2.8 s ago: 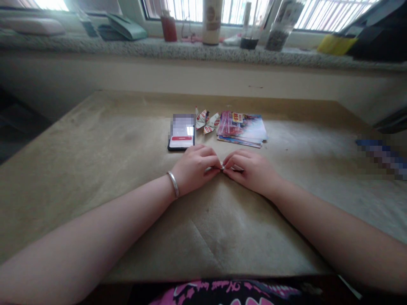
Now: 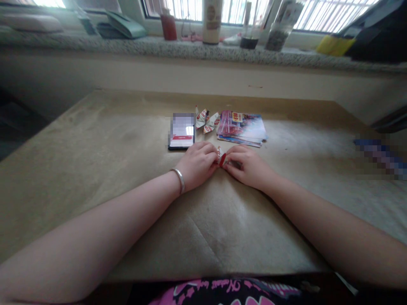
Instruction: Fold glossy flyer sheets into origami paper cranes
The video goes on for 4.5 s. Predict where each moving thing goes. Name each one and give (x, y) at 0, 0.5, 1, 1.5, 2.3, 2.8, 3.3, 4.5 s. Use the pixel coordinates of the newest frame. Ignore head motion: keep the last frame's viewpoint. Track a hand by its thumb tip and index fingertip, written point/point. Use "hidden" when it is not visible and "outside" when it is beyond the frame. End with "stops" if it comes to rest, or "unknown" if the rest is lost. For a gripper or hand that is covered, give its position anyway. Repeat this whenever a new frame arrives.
left hand: (218, 163)/(216, 163) (217, 163)/(215, 164) (217, 160)/(214, 162) (218, 162)/(212, 163) (216, 163)/(219, 163) (217, 163)/(218, 164) (218, 166)/(220, 165) (209, 174)/(223, 166)
right hand: (225, 166)/(224, 169) (225, 162)/(228, 167) (225, 162)/(229, 166) (224, 161)/(229, 163) (224, 156)/(224, 158) (224, 157)/(227, 158) (228, 165)/(224, 168) (236, 166)/(227, 169)

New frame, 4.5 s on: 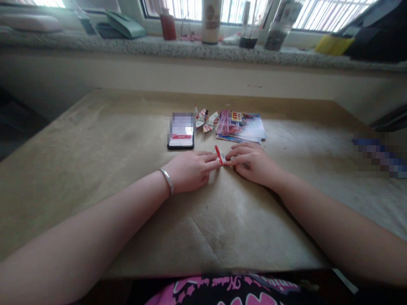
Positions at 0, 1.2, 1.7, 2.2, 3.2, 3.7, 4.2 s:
left hand: (208, 172)/(222, 165) (214, 165)/(218, 165) (215, 166)/(214, 166) (214, 159)/(213, 159) (215, 163)/(217, 159) (217, 164)/(215, 165) (217, 164)/(214, 166)
right hand: (235, 165)/(225, 168) (225, 169)/(224, 164) (226, 165)/(225, 167) (226, 160)/(228, 164) (227, 166)/(227, 165) stops

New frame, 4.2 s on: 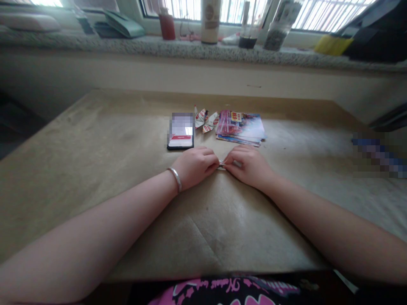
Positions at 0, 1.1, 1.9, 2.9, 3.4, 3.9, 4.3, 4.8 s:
folded red and white flyer paper: (221, 166) (223, 165) (221, 165) (218, 168) (218, 168) (219, 167) (220, 166) (220, 157)

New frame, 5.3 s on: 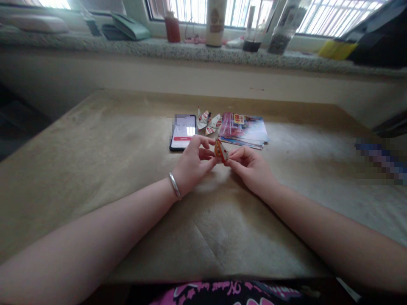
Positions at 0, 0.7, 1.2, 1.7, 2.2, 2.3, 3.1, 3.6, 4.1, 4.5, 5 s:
folded red and white flyer paper: (221, 152) (221, 156) (222, 158) (222, 159) (221, 160) (221, 157) (221, 155) (218, 158) (220, 168) (221, 173) (221, 173)
left hand: (223, 159)/(211, 149) (222, 160)/(216, 164) (224, 160)/(222, 161) (221, 158)/(220, 160) (223, 160)/(222, 155) (225, 164)/(222, 156) (223, 163)/(223, 158) (221, 158)/(220, 159) (222, 168)/(222, 153) (222, 173)/(223, 158) (223, 175)/(224, 163)
right hand: (224, 161)/(232, 163) (221, 163)/(224, 161) (221, 164)/(227, 167) (220, 166)/(226, 169) (219, 164)/(226, 168) (220, 163)/(227, 167) (223, 164)/(228, 168) (221, 171)/(226, 172) (227, 163)/(225, 157) (226, 167)/(226, 159) (228, 169)/(230, 165)

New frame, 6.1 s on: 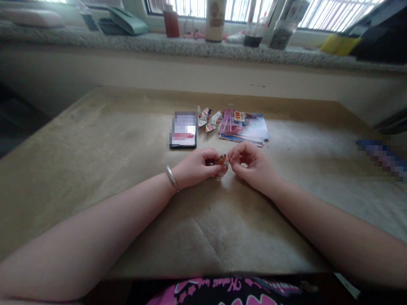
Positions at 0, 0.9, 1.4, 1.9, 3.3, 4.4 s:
folded red and white flyer paper: (221, 164) (218, 161) (216, 157) (216, 155) stops
left hand: (228, 169)/(220, 171) (227, 168)/(220, 170) (226, 160)/(221, 163) (225, 158)/(220, 163) (225, 160)/(218, 163) (225, 157)/(220, 158)

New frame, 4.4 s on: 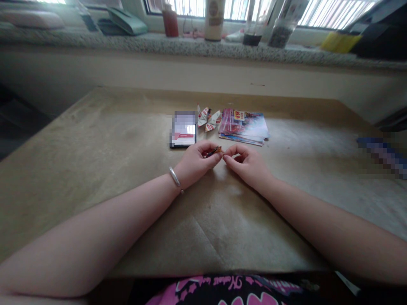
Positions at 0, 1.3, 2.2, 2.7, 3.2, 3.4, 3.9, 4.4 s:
folded red and white flyer paper: (216, 152) (221, 153) (225, 156) (223, 155) (224, 152) (225, 152) (222, 150) (215, 148)
left hand: (224, 156)/(220, 157) (220, 159)/(218, 159) (217, 158)/(218, 156) (217, 156)/(217, 155) (220, 154)/(222, 154) (222, 154)/(223, 152) (222, 155)/(219, 152) (214, 149)/(210, 152)
right hand: (223, 158)/(226, 159) (222, 156)/(226, 160) (232, 147)/(231, 156) (223, 154)/(230, 154) (225, 152)/(231, 154) (225, 152)/(230, 154) (222, 150)/(226, 153) (217, 149)/(223, 151)

